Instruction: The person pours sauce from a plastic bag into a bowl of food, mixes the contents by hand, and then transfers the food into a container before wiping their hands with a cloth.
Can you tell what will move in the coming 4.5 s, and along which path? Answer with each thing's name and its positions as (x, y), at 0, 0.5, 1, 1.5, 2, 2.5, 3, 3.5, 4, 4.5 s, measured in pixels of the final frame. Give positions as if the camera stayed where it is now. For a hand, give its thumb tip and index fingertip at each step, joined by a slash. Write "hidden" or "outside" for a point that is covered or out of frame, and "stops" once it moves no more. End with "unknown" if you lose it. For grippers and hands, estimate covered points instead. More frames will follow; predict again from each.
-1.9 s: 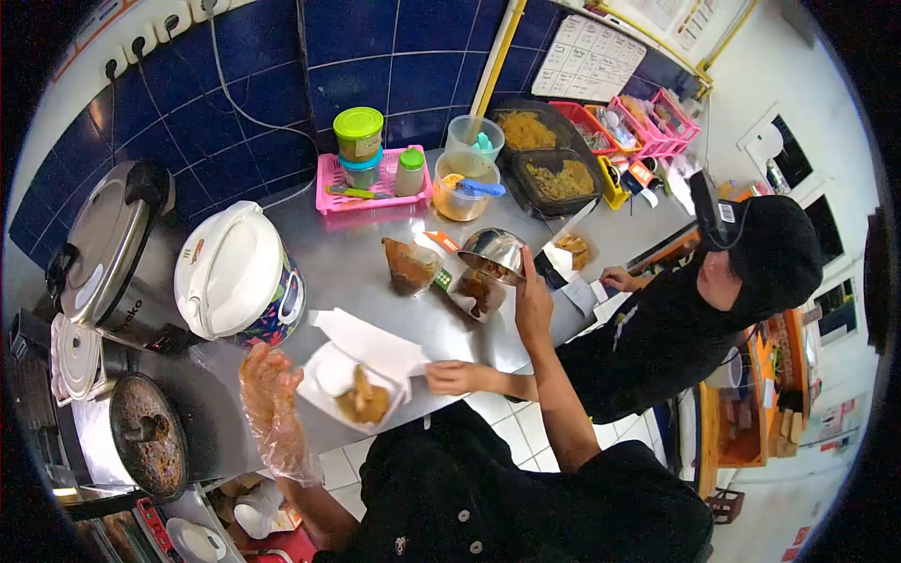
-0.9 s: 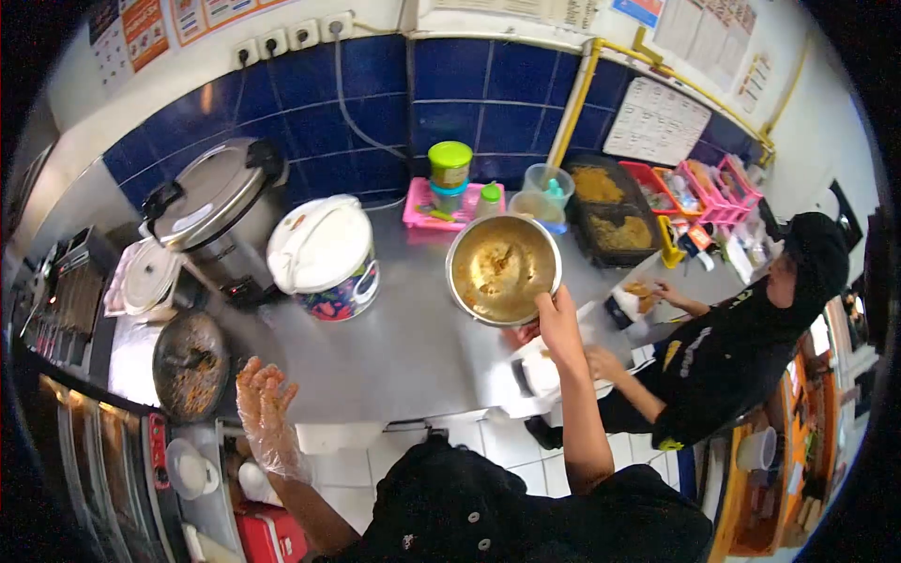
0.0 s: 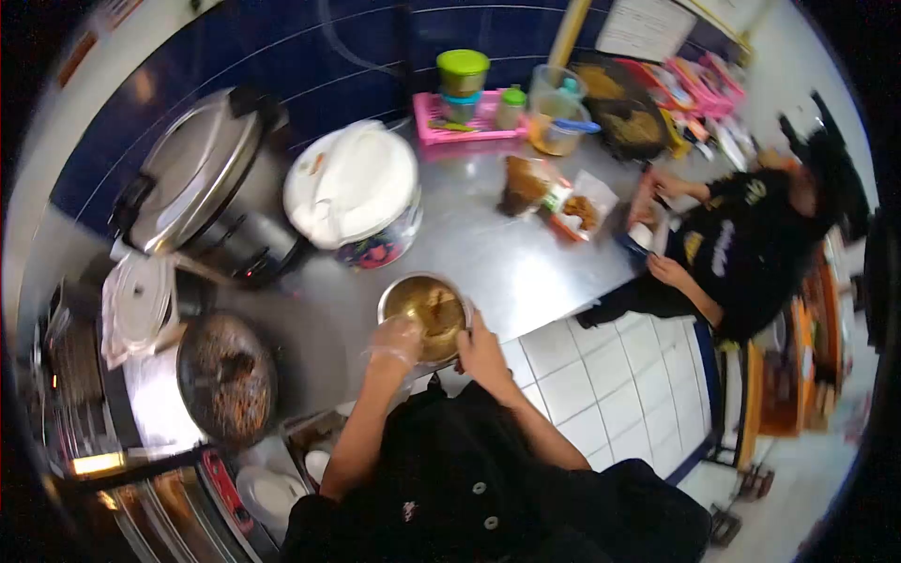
stainless steel mixing bowl: (424, 318) (392, 337) (414, 334) (433, 304) stops
clear disposable plastic glove: (396, 346) (405, 342) (379, 356) outside hidden (238, 432) (259, 420) (313, 404) (356, 404) (361, 410)
left hand: (415, 339)/(412, 333) (411, 342)/(412, 340) (402, 353)/(398, 338) outside unknown
right hand: (463, 333)/(471, 300) (442, 341)/(440, 319) (456, 324)/(453, 307) (470, 300)/(468, 295) (471, 308)/(477, 300) (294, 470)/(290, 447) (285, 445)/(285, 439) (331, 407)/(333, 400) (367, 401)/(374, 399) (413, 380)/(419, 378)

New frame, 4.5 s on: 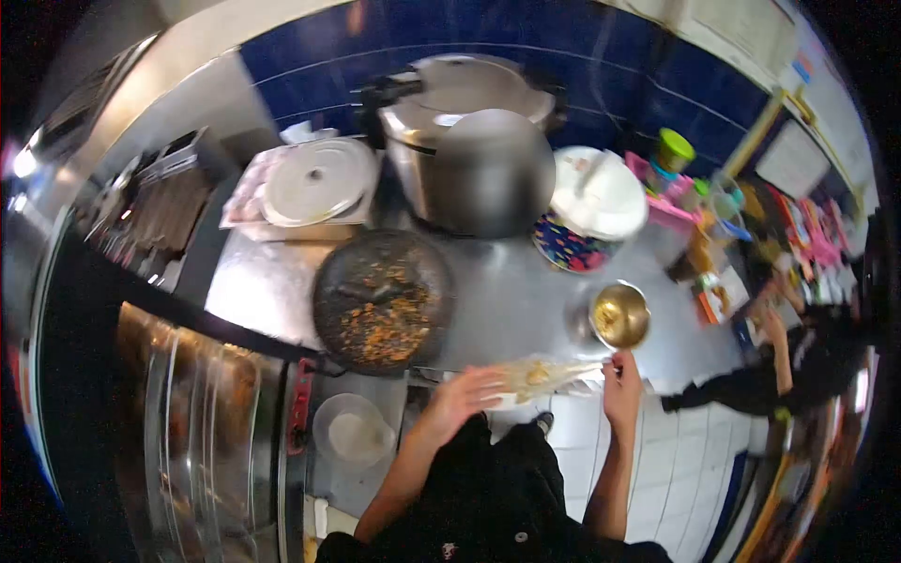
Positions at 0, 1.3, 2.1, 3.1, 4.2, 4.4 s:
green cloth: hidden hidden (814, 286) (814, 286) (829, 275) (839, 290)
clear disposable plastic glove: (542, 376) (708, 556) (753, 523) hidden hidden hidden
left hand: (468, 366)/(495, 369) (775, 454)/(763, 474) (821, 421)/(814, 431) (831, 340)/(824, 339) (825, 264)/(822, 273) (836, 283)/(833, 284)
right hand: (609, 361)/(612, 361) outside (760, 522)/(759, 523) (808, 379)/(806, 377) (831, 327)/(829, 324) (838, 296)/(835, 289)

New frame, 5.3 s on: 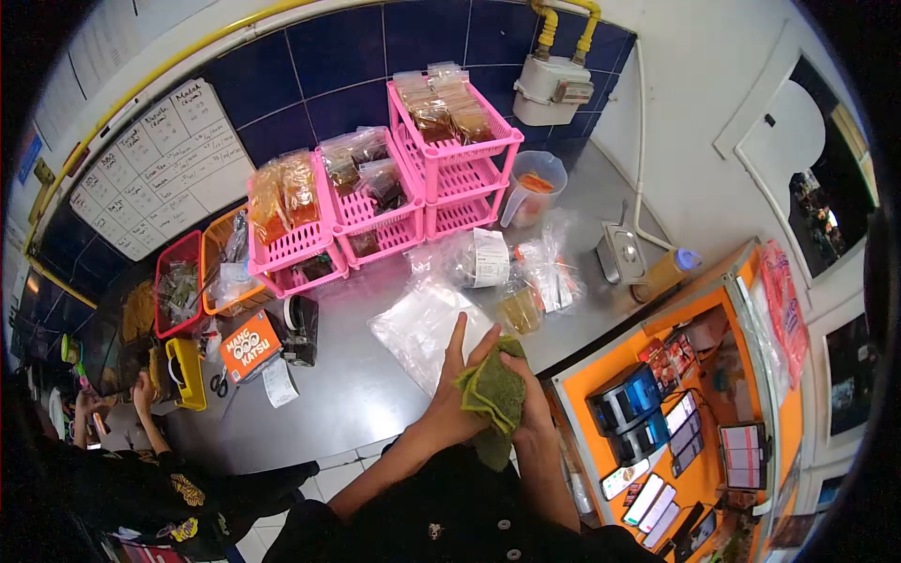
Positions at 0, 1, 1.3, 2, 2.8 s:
green cloth: (494, 396) (509, 344) (561, 373) (625, 387) (636, 399)
left hand: (505, 400)/(504, 343) (527, 423)/(519, 358) (510, 407)/(530, 405) (558, 448)/(581, 383) (615, 410)/(619, 355)
right hand: (508, 353)/(491, 350) (515, 336)/(491, 332) (602, 347)/(568, 335) (658, 370)/(623, 354) (664, 370)/(635, 354)

